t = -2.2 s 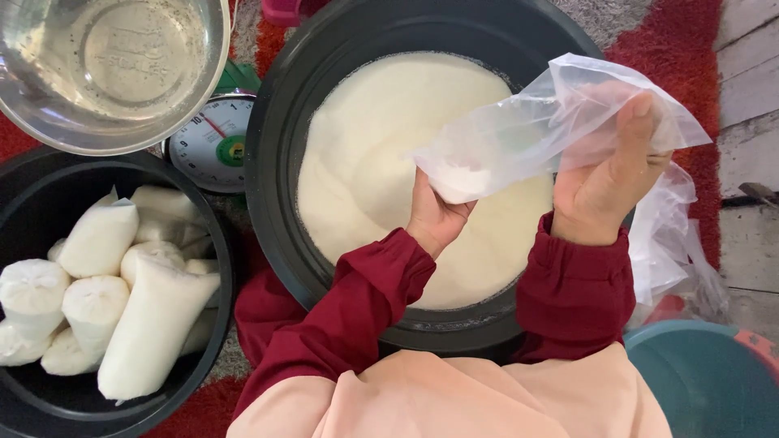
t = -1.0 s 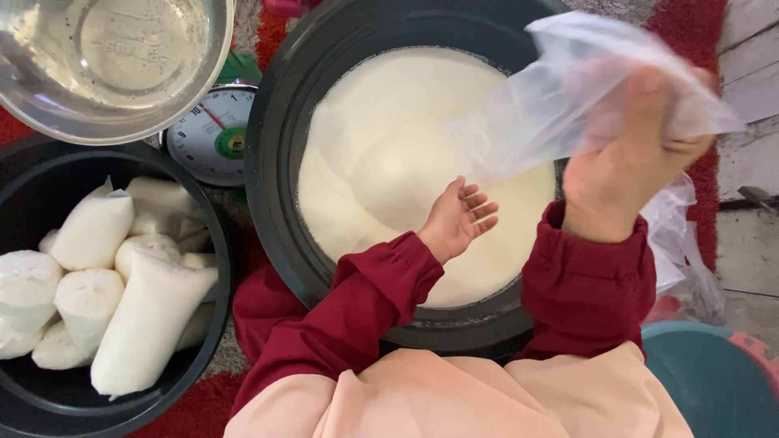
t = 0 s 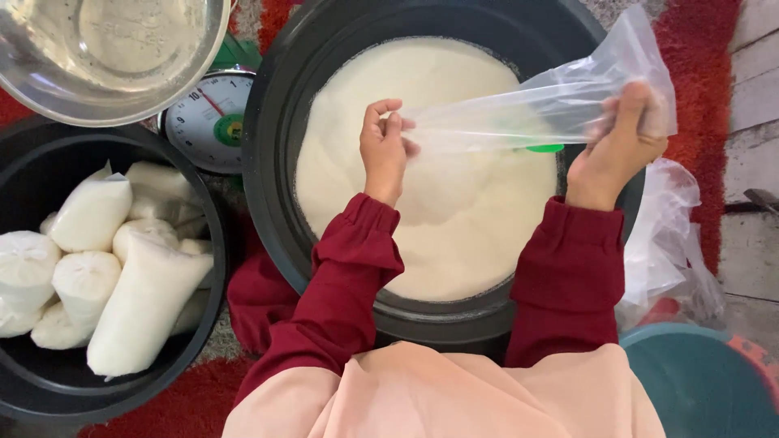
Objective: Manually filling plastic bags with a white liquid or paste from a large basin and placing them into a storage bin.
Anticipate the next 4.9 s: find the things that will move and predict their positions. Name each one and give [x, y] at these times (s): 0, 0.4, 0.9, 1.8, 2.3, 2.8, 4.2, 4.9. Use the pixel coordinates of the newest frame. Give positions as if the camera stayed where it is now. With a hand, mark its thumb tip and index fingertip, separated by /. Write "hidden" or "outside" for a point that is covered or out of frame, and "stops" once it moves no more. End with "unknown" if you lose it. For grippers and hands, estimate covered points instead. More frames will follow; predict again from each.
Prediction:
empty clear plastic bag: [560, 107] [569, 104] [551, 106] [543, 180] [598, 154] [602, 136] [584, 155] [583, 93]
left hand: [394, 118]/[400, 104] [422, 132]/[423, 104] [437, 160]/[433, 116] [433, 146]/[425, 133] [434, 136]/[453, 137] [438, 129]/[456, 140] [435, 130]/[437, 112] [430, 132]/[409, 71]
right hand: [639, 87]/[628, 100] [643, 89]/[626, 91] [578, 124]/[614, 103] [598, 186]/[613, 180] [690, 160]/[716, 130] [706, 152]/[710, 130] [709, 135]/[690, 134] [671, 127]/[723, 100]

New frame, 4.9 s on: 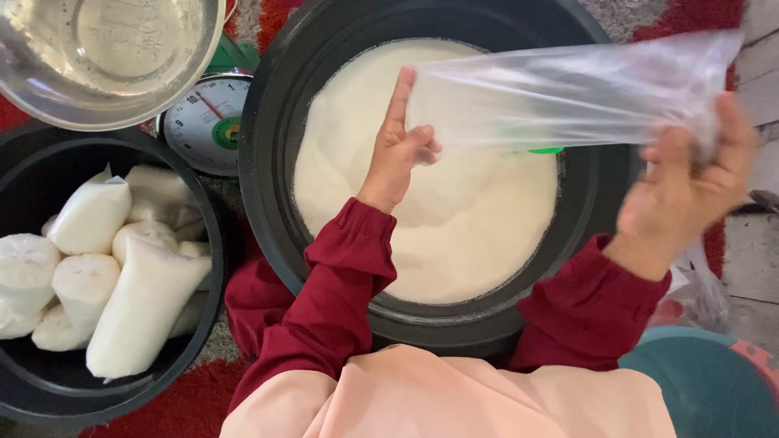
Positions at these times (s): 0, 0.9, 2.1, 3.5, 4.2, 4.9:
empty clear plastic bag: [584, 95] [624, 110] [615, 123] [619, 121] [621, 126] [625, 119]
left hand: [431, 134]/[409, 73] [454, 156]/[452, 97] [446, 134]/[460, 114] [475, 156]/[477, 147] [480, 170]/[480, 163] [467, 177]/[477, 151]
right hand: [673, 129]/[726, 101] [655, 136]/[649, 110] [691, 145]/[704, 122] [696, 148]/[718, 124] [701, 144]/[719, 122] [702, 144]/[716, 117]

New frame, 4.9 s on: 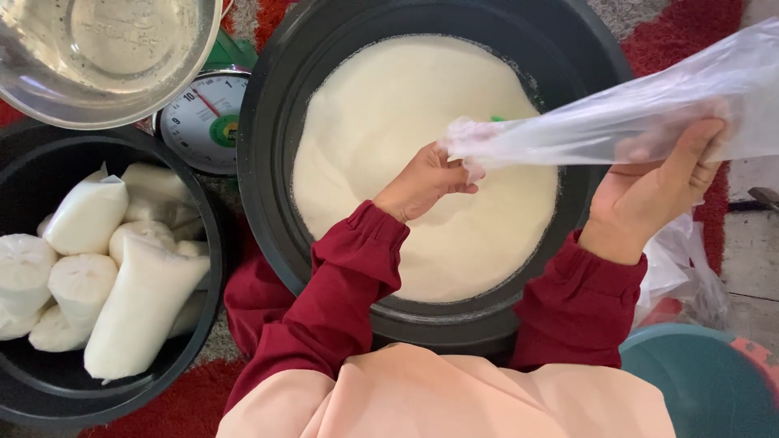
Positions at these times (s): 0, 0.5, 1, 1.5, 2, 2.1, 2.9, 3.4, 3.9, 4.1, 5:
empty clear plastic bag: [627, 118] [618, 114] [616, 121] [695, 134] hidden hidden hidden hidden hidden hidden hidden
long plastic bag of white powder: [139, 309] [139, 309] [139, 309] [139, 309] [139, 309] [139, 309] [139, 309] [139, 309] [142, 290] [139, 288] [210, 246]
left hand: [468, 176]/[477, 150] [463, 147]/[475, 147] [459, 143]/[469, 152] [467, 153]/[468, 142] [461, 161]/[470, 152] [469, 155]/[472, 165] [412, 117]/[401, 88] [156, 288]/[58, 283] [161, 350]/[85, 313] [156, 342]/[89, 321] [211, 264]/[255, 230]
right hand: [704, 143]/[718, 116] [684, 126]/[677, 111] [682, 119]/[670, 109] [778, 209]/[766, 201] [716, 233]/[737, 230] [691, 195]/[704, 198] [465, 158]/[467, 128] [467, 155]/[471, 125] [463, 157]/[466, 128] [464, 157]/[468, 130] [438, 194]/[442, 140]

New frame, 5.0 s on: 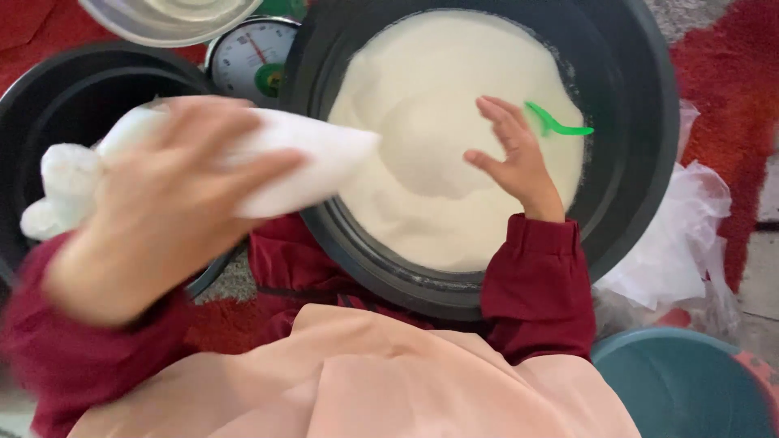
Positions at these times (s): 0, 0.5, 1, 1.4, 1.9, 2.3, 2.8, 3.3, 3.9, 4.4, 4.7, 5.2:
long plastic bag of white powder: [250, 158] [462, 137] [457, 134] [457, 133] [460, 135] [463, 133] [463, 129] [472, 136] [474, 140] stops
left hand: [246, 181]/[293, 152] [426, 138]/[482, 122] [456, 151]/[453, 122] [446, 109]/[449, 115] [443, 119]/[456, 105] [453, 133]/[455, 126] [452, 120]/[453, 120] [470, 131]/[470, 132] [469, 133]/[470, 138] [476, 139]/[474, 138] stops
right hand: [465, 160]/[478, 105] [443, 180]/[462, 117] [437, 177]/[457, 126] [434, 180]/[466, 103] [440, 172]/[467, 109] [438, 169]/[469, 109] [452, 161]/[475, 107] [480, 134]/[479, 126] [484, 132]/[480, 130] [488, 140]/[489, 139] stops

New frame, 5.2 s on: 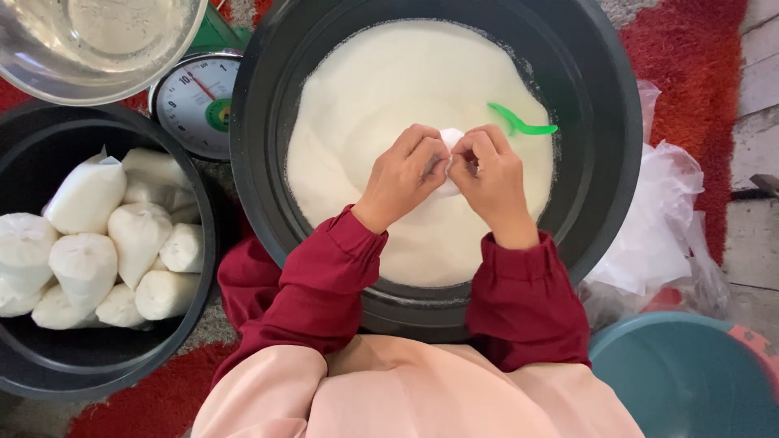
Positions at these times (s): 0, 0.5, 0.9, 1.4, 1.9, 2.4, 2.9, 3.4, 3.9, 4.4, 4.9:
left hand: [444, 157]/[440, 159] [443, 157]/[440, 157] [446, 155]/[443, 156] [446, 156]/[447, 161] [447, 159]/[443, 161] [446, 170]/[449, 177] [440, 159]/[448, 144] [434, 149]/[423, 159] [439, 157]/[445, 147] [433, 156]/[438, 154] [450, 166]/[447, 148]
right hand: [458, 152]/[458, 153] [459, 153]/[454, 147] [458, 146]/[456, 147] [458, 152]/[454, 152] [465, 154]/[456, 146] [473, 140]/[473, 142] [458, 163]/[465, 162] [445, 159]/[452, 153] [461, 147]/[460, 149] [448, 152]/[453, 148] [485, 146]/[474, 140]

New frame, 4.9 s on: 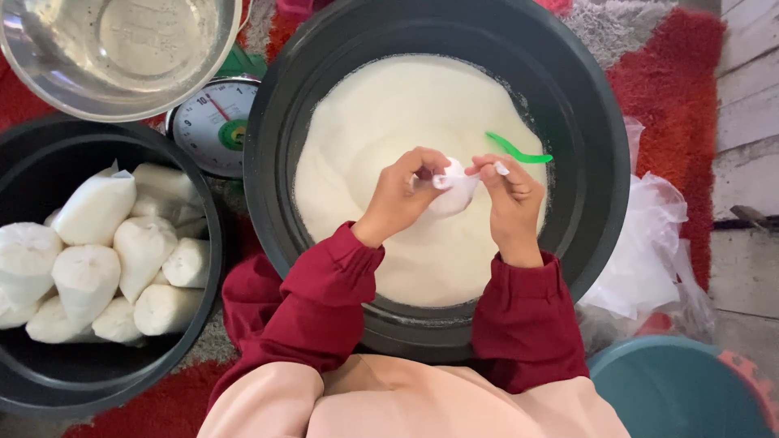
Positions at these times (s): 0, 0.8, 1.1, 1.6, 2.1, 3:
left hand: [450, 186]/[447, 169] [444, 182]/[442, 175] [437, 172]/[433, 168] [431, 170]/[419, 176] [424, 171]/[410, 183] [427, 185]/[415, 184]
right hand: [483, 168]/[472, 163] [474, 176]/[477, 172] [467, 176]/[479, 172] [493, 168]/[485, 172] [488, 203]/[471, 207] [474, 174]/[472, 171]

